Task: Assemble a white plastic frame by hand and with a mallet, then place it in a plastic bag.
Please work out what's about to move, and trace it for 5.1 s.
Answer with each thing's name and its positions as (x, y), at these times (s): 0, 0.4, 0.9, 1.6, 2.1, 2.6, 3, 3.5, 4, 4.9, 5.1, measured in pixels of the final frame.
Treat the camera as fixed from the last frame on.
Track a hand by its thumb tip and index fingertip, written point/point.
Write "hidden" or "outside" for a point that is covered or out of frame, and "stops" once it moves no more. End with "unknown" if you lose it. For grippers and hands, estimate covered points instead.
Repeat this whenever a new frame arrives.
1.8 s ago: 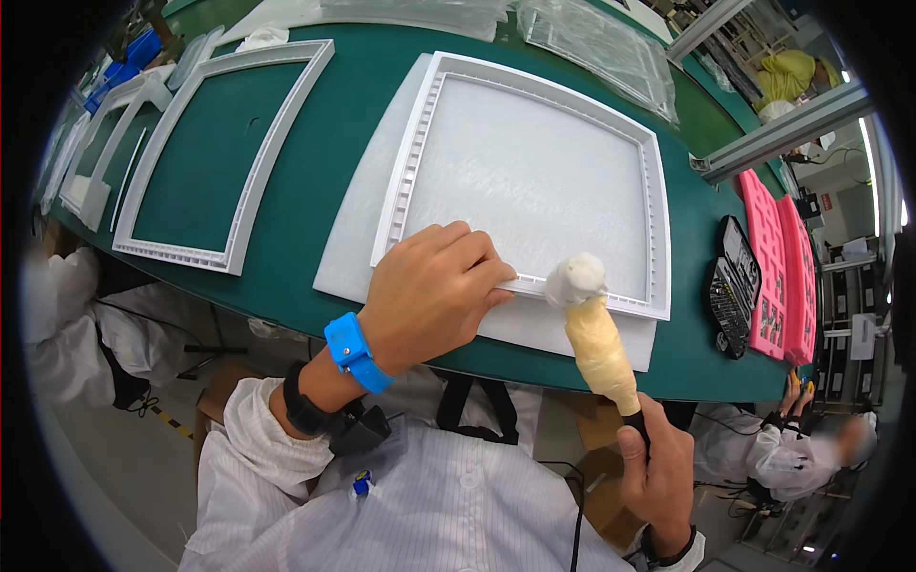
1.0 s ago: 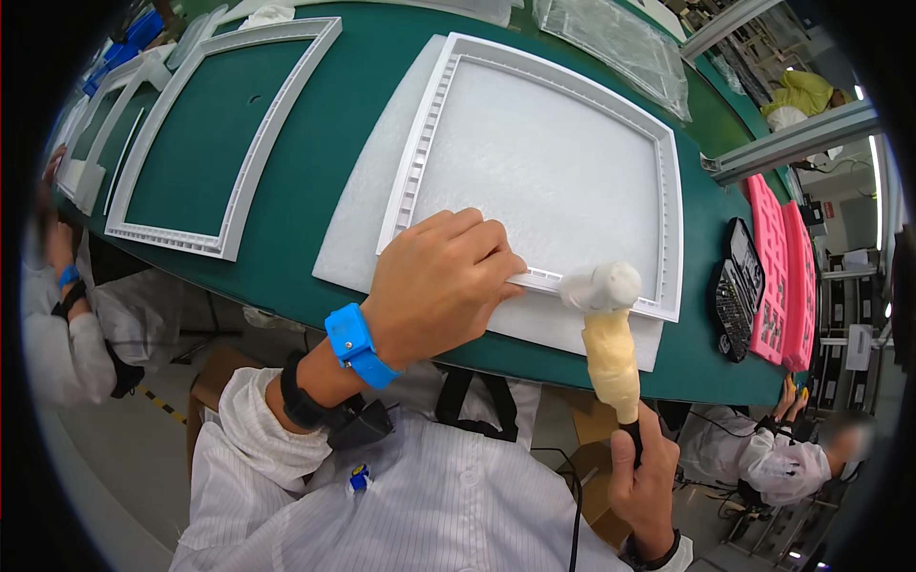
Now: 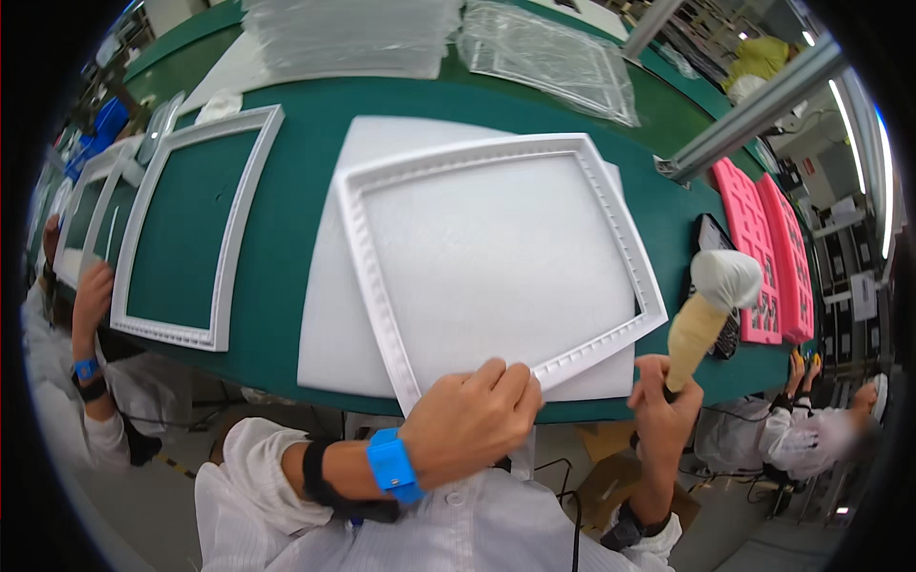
white plastic frame: (494, 265) (508, 283) (541, 274) (468, 300) (474, 305) (513, 285) (504, 283) (498, 282) (494, 273) stops
cloth-wrapped mallet: (697, 329) (617, 302) (646, 192) (506, 134) (685, 112) (639, 140) (633, 135) (595, 180) (588, 184) (590, 195) (583, 187)
left hand: (517, 405)/(518, 382) (432, 184)/(425, 160) (420, 341)/(376, 310) (272, 175)/(269, 179) (494, 196)/(500, 179) (493, 180)/(509, 167) (466, 169)/(522, 164) (472, 173)/(513, 169) (469, 173)/(481, 158) stops
right hand: (651, 357)/(644, 375) (603, 342)/(617, 368) (673, 252)/(681, 255) (566, 148)/(557, 137) (694, 162)/(676, 176) (649, 194)/(649, 201) (653, 184)/(644, 195) (630, 223)/(633, 227) (621, 228)/(621, 221) (628, 239)/(627, 226) (622, 233)/(624, 222)

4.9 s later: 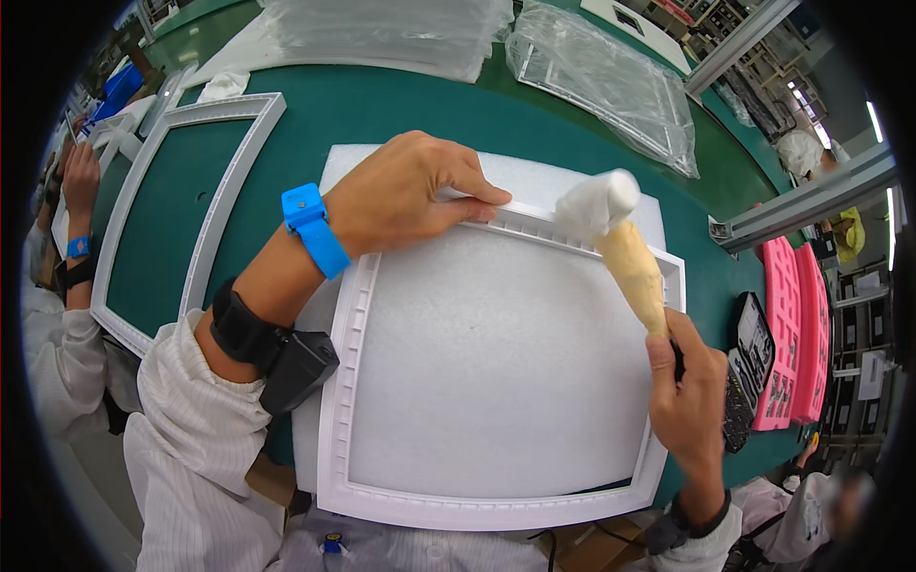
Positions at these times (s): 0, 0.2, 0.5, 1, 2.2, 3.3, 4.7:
cloth-wrapped mallet: (633, 269) (627, 259) (605, 259) (708, 255) (649, 274) (717, 250) (718, 247)
left hand: (489, 216)/(507, 203) (490, 220)/(506, 202) (484, 215)/(484, 194) (487, 219)/(483, 199) (486, 217)/(479, 199) (490, 219)/(483, 198) (329, 155)/(362, 227)
right hand: (667, 333)/(668, 315) (661, 326)/(665, 310) (643, 325)/(649, 307) (722, 317)/(713, 305) (675, 335)/(677, 323) (730, 303)/(739, 280) (718, 292)/(666, 302)

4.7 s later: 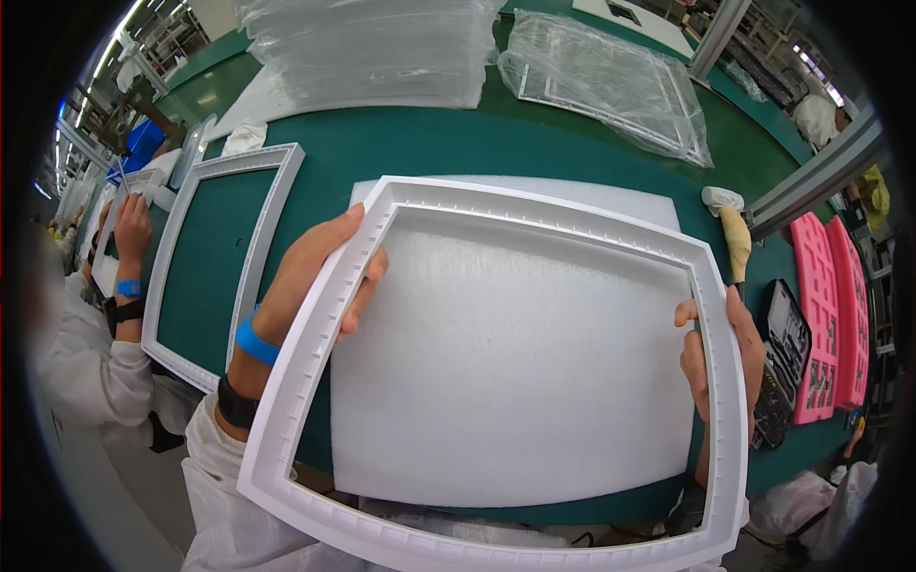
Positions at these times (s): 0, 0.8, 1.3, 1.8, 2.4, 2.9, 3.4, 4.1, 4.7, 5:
white plastic frame: (512, 372) (505, 362) (491, 351) (501, 352) (472, 367) (495, 324) (462, 248) (486, 234) (502, 311) (516, 315)
left hand: (338, 201)/(377, 261) (358, 218)/(392, 238) (380, 219)/(403, 208) (385, 223)/(405, 214) (385, 216)/(407, 212) (317, 189)/(363, 189) (115, 265)/(184, 159) (160, 227)/(225, 151) (303, 196)/(360, 197) (334, 205)/(382, 218)
right hand: (737, 285)/(683, 302) (681, 300)/(686, 255) (598, 237)/(610, 233) (589, 222)/(601, 240) (699, 218)/(699, 219) (711, 315)/(693, 310) (761, 348)/(737, 305) (772, 327)/(705, 301) (724, 279)/(659, 274) (722, 282)/(680, 279)

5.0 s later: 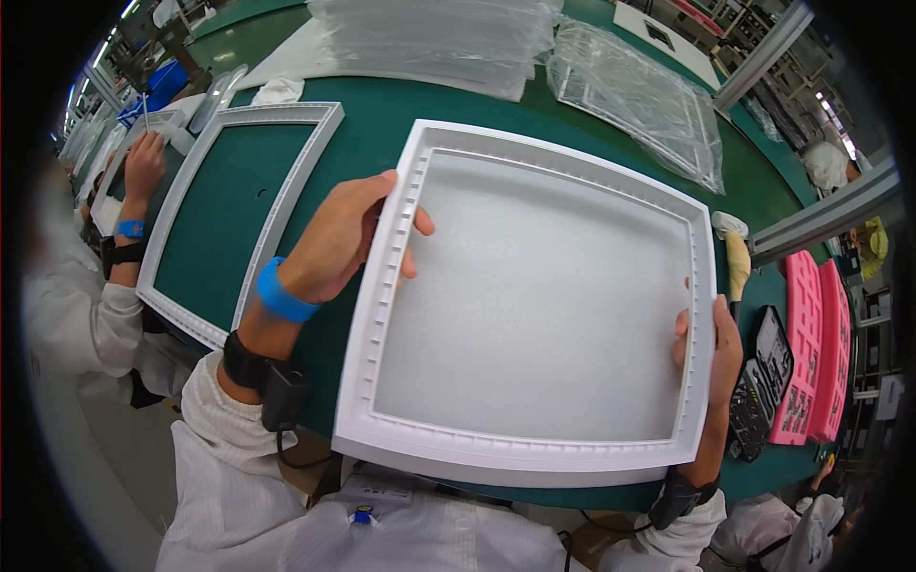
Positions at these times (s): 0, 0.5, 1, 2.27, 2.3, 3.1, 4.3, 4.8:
white plastic frame: (537, 300) (537, 307) (540, 323) (511, 335) (508, 327) (514, 334) stops
clear plastic bag: (635, 100) (635, 100) (635, 100) (631, 95) (635, 96) (688, 123) (561, 74) (521, 219)
thin white trim frame: (637, 103) (637, 103) (637, 103) (633, 99) (637, 98) (694, 129) (593, 109) (530, 233)
left hand: (383, 168)/(423, 189) (402, 180)/(400, 222) (406, 197)/(409, 193) (479, 181)/(466, 160) (485, 181)/(471, 158) (544, 59)/(550, 112) outside (404, 16)/(403, 44)
right hand: (722, 297)/(685, 290) (717, 307)/(699, 318) (697, 300)/(699, 328) (622, 141)/(619, 135) (615, 136)/(613, 130) (717, 282)/(708, 253) (684, 389)/(668, 381) (662, 410)/(675, 396)

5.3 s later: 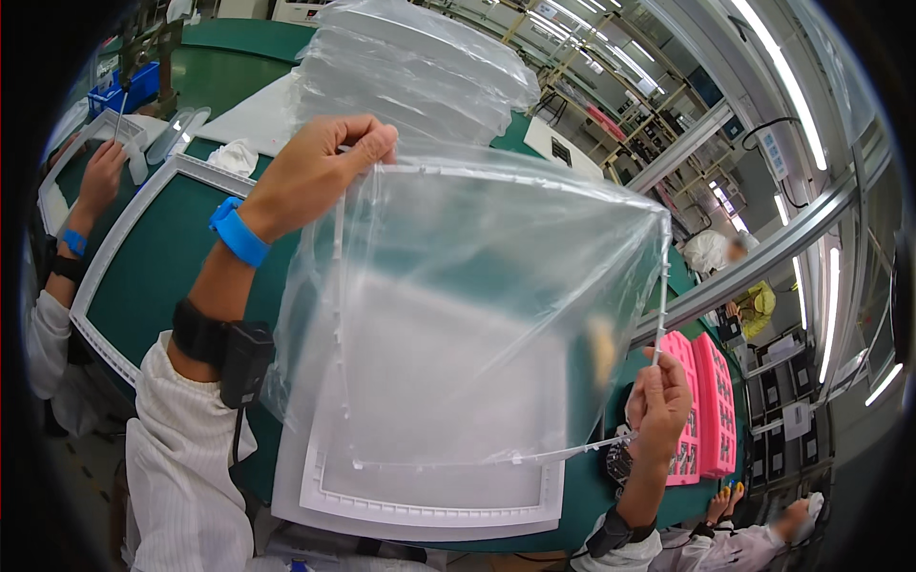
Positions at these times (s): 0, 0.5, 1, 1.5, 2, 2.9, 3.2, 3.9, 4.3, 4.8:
clear plastic bag: (465, 307) (464, 281) (525, 261) (459, 196) (365, 174) (346, 230) (425, 239) (523, 279) (616, 304) (581, 282)
thin white trim frame: (501, 315) (521, 295) (563, 282) (588, 300) (576, 272) (562, 241) stops
left hand: (390, 133)/(375, 169) (362, 123)/(345, 151) (402, 142)/(415, 187) (305, 85)/(319, 94) (198, 76)/(219, 62) (312, 76)/(329, 48) (335, 82)/(317, 38) (585, 356)/(584, 294) (659, 280)/(687, 155) (591, 169)/(615, 160)
right hand: (650, 369)/(646, 353) (671, 367)/(665, 354) (693, 373)/(686, 356) (687, 383)/(680, 369) (653, 323)/(646, 321) (470, 324)/(481, 259) (574, 297)/(562, 293) (643, 274)/(635, 301) (724, 208)/(684, 213) (711, 191)/(713, 195)

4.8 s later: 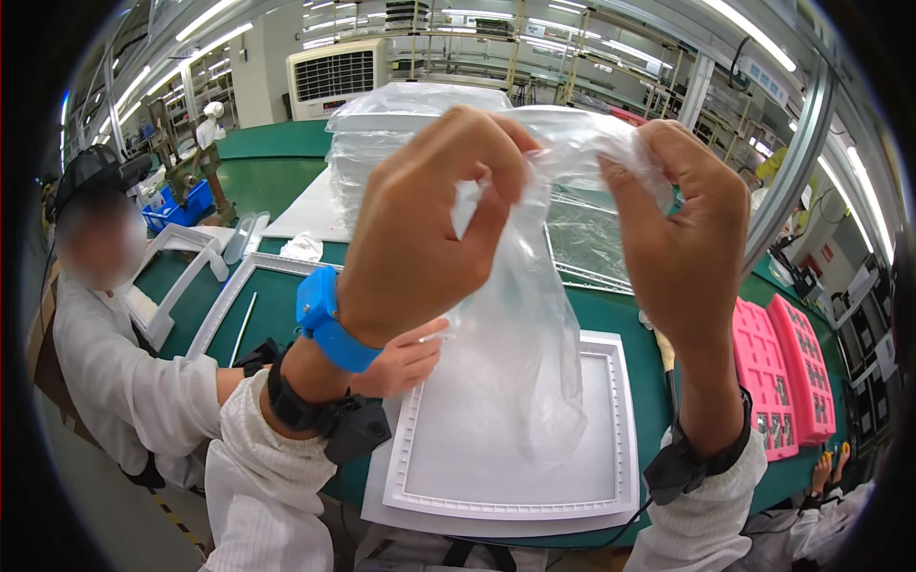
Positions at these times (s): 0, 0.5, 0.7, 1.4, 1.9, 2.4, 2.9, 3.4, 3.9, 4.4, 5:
white plastic frame: (512, 425) (512, 425) (512, 425) (512, 425) (512, 425) (476, 385) (505, 377) (491, 392) (483, 391) (472, 394) (479, 389)
clear plastic bag: (530, 265) (561, 268) (541, 260) (510, 215) (496, 90) (467, 124) (398, 420) (555, 530) (561, 527) (566, 534) hidden
left hand: (512, 185)/(507, 175) (534, 172)/(583, 188) (481, 137)/(522, 149) (424, 141)/(444, 126) (460, 352)/(449, 356) (455, 352)/(452, 353) (453, 337)/(453, 335) (434, 343)/(436, 340) (412, 348)/(414, 345) (385, 364)/(387, 360) (367, 370)/(370, 366)
right hand: (613, 155)/(623, 156) (771, 137)/(758, 133) (716, 153)/(722, 168) (657, 112)/(668, 112) (595, 212)/(613, 191) (583, 366)/(602, 354) (573, 361)/(590, 353) (593, 366)/(610, 357) (528, 312)/(533, 311) (493, 310)/(513, 318) (519, 313)/(530, 320)

